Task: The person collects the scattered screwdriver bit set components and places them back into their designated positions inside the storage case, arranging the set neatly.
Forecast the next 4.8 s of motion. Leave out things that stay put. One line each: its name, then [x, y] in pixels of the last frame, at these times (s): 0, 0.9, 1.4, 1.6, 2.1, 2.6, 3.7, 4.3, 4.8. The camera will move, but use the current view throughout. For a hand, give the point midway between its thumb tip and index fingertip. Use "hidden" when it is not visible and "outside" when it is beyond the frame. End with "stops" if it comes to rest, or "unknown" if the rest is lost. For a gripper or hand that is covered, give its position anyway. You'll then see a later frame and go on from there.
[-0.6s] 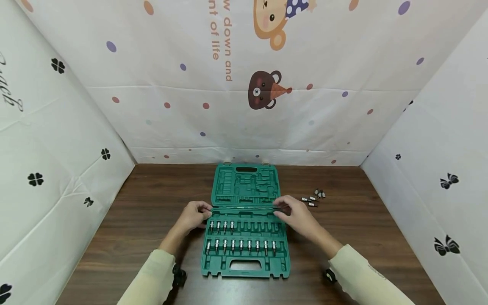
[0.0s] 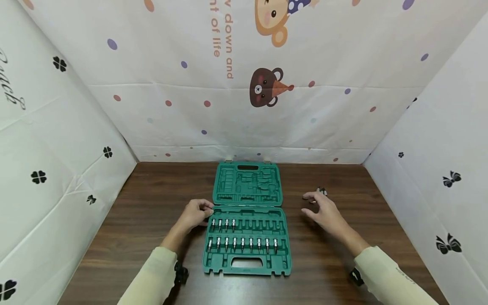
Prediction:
silver bit socket: [314, 202] [313, 202] [313, 201] [314, 200] [313, 200] [309, 200] [267, 210] [250, 215] [242, 220]
right hand: [305, 205] [315, 204] [315, 205] [315, 205] [315, 204] [309, 202] [267, 209] [250, 219] [241, 222]

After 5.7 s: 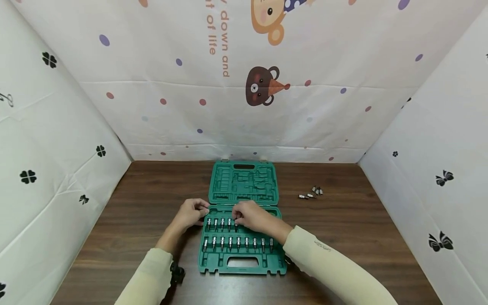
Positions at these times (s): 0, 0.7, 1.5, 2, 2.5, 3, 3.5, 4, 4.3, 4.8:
right hand: [234, 224] [233, 223] [234, 221] [251, 211] [271, 202] [294, 195] [302, 199] stops

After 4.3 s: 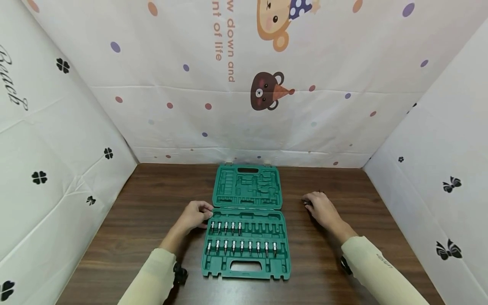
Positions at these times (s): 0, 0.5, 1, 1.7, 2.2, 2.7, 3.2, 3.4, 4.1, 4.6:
silver bit socket: [307, 202] [305, 202] [305, 202] [298, 205] [285, 210] [269, 216] [255, 219] [251, 222] [247, 226] [246, 227]
right hand: [307, 204] [307, 204] [306, 204] [299, 205] [287, 209] [271, 215] [256, 220] [250, 223] [245, 228] [245, 227]

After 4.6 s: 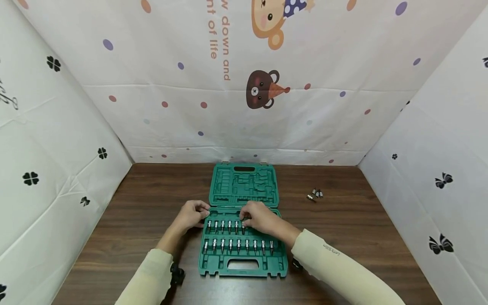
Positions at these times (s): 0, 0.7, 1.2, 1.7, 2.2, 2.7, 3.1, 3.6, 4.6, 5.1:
right hand: [241, 226] [242, 225] [242, 225] [242, 224] [245, 220] [266, 207] [284, 200] [301, 197] [311, 198] [311, 200]

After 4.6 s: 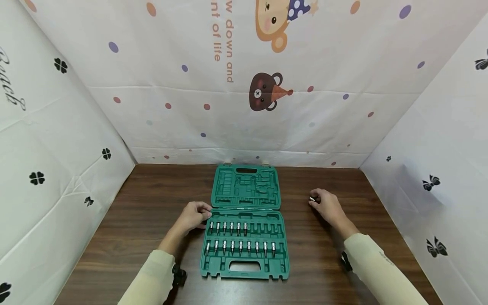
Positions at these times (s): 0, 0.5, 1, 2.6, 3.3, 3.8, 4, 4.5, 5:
silver bit socket: [313, 199] [311, 200] [311, 201] [278, 206] [261, 217] [253, 223] [252, 224] stops
right hand: [313, 200] [313, 202] [312, 203] [279, 207] [261, 220] [253, 226] stops

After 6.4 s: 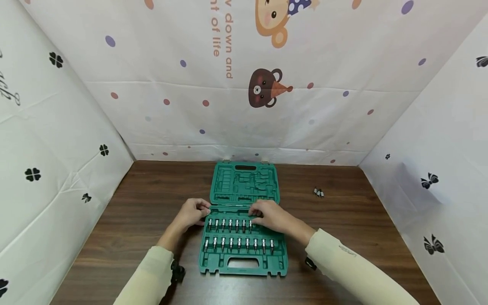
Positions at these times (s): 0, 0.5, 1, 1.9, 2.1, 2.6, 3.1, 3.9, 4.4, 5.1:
right hand: [251, 221] [267, 214] [289, 205] [317, 195] [319, 194] [322, 195] [325, 197] [326, 200] [326, 200] [322, 198]

